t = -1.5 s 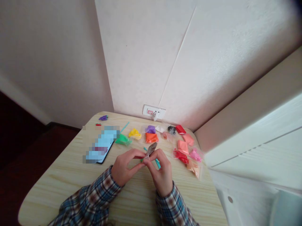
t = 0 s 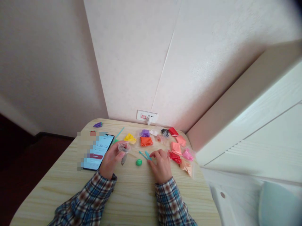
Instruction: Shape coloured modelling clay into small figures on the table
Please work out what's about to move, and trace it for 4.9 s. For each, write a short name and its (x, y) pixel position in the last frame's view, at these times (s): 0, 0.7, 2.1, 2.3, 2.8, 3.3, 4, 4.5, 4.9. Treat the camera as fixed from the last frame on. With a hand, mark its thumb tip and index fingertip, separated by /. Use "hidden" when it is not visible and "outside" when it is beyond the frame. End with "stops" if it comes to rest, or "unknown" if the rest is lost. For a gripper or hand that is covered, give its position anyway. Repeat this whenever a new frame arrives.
clear bag of brown clay: (124, 151) (128, 152) (127, 157) (128, 158) (128, 161) (130, 164) (132, 165) (131, 165) (130, 167)
thin teal sculpting tool: (145, 158) (151, 153) (149, 155) (150, 155) (150, 156) (147, 164) (147, 165) (147, 167) (145, 170)
left hand: (124, 151)/(127, 144) (126, 156)/(133, 148) (124, 149)/(132, 154) (127, 151)/(134, 153) (136, 165)/(131, 158) (136, 169)/(134, 161) (130, 170)/(138, 163) (129, 169)/(137, 164) (127, 170)/(135, 168)
right hand: (150, 161)/(150, 158) (156, 154)/(155, 157) (150, 156)/(152, 160) (152, 155)/(154, 157) (153, 156)/(153, 158) (151, 165)/(151, 168) (152, 166)/(152, 170) (152, 169)/(152, 173) (150, 171)/(151, 177)

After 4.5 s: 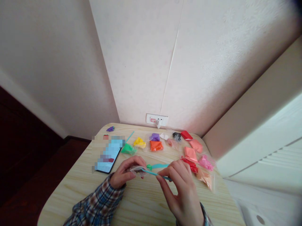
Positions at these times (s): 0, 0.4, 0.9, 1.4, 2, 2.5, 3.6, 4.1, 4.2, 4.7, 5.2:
clear bag of brown clay: (138, 170) (137, 172) (131, 177) (128, 178) (130, 180) (131, 181) (132, 176) (146, 155) (144, 154) (141, 153) (141, 153)
thin teal sculpting tool: (155, 174) (152, 177) (149, 185) (146, 187) (146, 188) (147, 186) (161, 187) (172, 169) (170, 169) (164, 169) (162, 169)
small piece of brown clay: hidden hidden hidden hidden hidden hidden (142, 180) (158, 159) (156, 159) (151, 160) (147, 159)
left hand: (136, 175)/(144, 170) (134, 176)/(143, 173) (132, 184)/(137, 179) (131, 185)/(134, 180) (129, 190)/(133, 181) (128, 197)/(133, 183) (129, 191)/(136, 176) (151, 159)/(155, 156) (149, 156)/(155, 151) (149, 162)/(149, 161) (146, 159)/(145, 159)
right hand: (160, 176)/(160, 182) (158, 178)/(159, 186) (155, 187)/(155, 194) (151, 189)/(152, 196) (150, 190)/(153, 198) (152, 183)/(154, 193) (165, 190)/(164, 192) (173, 172)/(172, 173) (172, 172)/(171, 172) (166, 172)/(165, 173) (165, 173)/(163, 172)

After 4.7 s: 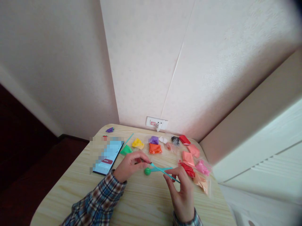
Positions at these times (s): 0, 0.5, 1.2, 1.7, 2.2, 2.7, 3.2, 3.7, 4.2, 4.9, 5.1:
small piece of brown clay: (151, 163) (147, 162) (145, 163) (151, 169) (151, 171) (153, 170) (148, 170) (142, 167) (146, 166) (148, 165) (148, 165)
left hand: (150, 165)/(150, 164) (147, 162)/(145, 162) (147, 163)/(146, 164) (151, 171)/(151, 170) (152, 173)/(151, 173) (152, 174)/(152, 172) (149, 168)/(149, 170) (142, 167)/(139, 167) (145, 164)/(144, 169) (149, 164)/(148, 171) (149, 164)/(145, 173)
right hand: (166, 175)/(165, 176) (164, 176)/(163, 176) (168, 171)/(167, 167) (155, 168)/(153, 167) (154, 171)/(152, 171) (156, 170)/(154, 170) (158, 171)/(156, 168) (162, 168)/(158, 168) (156, 170)/(153, 167) (152, 166)/(149, 161) (153, 166)/(149, 162)

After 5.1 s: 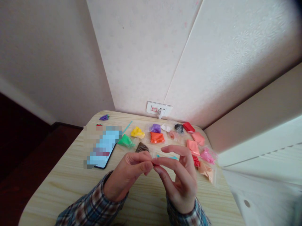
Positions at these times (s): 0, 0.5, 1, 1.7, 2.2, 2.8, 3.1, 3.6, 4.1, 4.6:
small piece of brown clay: (153, 164) (154, 164) (156, 160) (153, 163) (156, 160) (157, 163) (158, 160) (158, 159) (151, 172) (150, 171)
left hand: (154, 164)/(149, 174) (154, 162)/(155, 170) (155, 166)/(156, 155) (143, 162)/(144, 164) (135, 162)/(137, 166) (137, 172)/(134, 171) (139, 165)/(140, 167) (146, 169)/(148, 169) (151, 172)/(150, 178) (152, 171)/(150, 177)
right hand: (159, 165)/(154, 161) (162, 165)/(156, 162) (160, 159)/(158, 163) (156, 163)/(151, 164) (160, 159)/(155, 161) (160, 163)/(155, 164) (161, 161)/(157, 162) (164, 169)/(161, 162) (155, 174)/(150, 169) (156, 173)/(151, 169)

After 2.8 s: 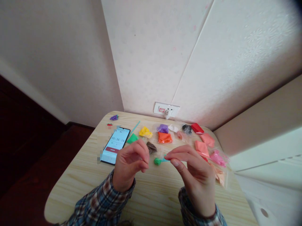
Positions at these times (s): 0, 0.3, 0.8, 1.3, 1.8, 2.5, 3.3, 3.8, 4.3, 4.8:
small piece of brown clay: (167, 159) (168, 157) (169, 155) (162, 168) (161, 167) (163, 168) (164, 171) (164, 172) (164, 170) (165, 167)
left hand: (150, 166)/(146, 165) (151, 160)/(152, 162) (158, 164)/(159, 164) (162, 166)/(160, 173) (163, 166)/(161, 172) (164, 165)/(161, 172) (165, 170)/(161, 175) (166, 171)/(162, 175) (166, 167)/(164, 172) (164, 165)/(161, 172)
right hand: (171, 160)/(166, 160) (171, 158)/(167, 159) (174, 165)/(172, 158) (166, 170)/(161, 164) (167, 169)/(162, 164) (167, 169)/(163, 165) (164, 172)/(163, 169) (168, 172)/(165, 171) (169, 170)/(167, 171) (167, 168)/(166, 166)

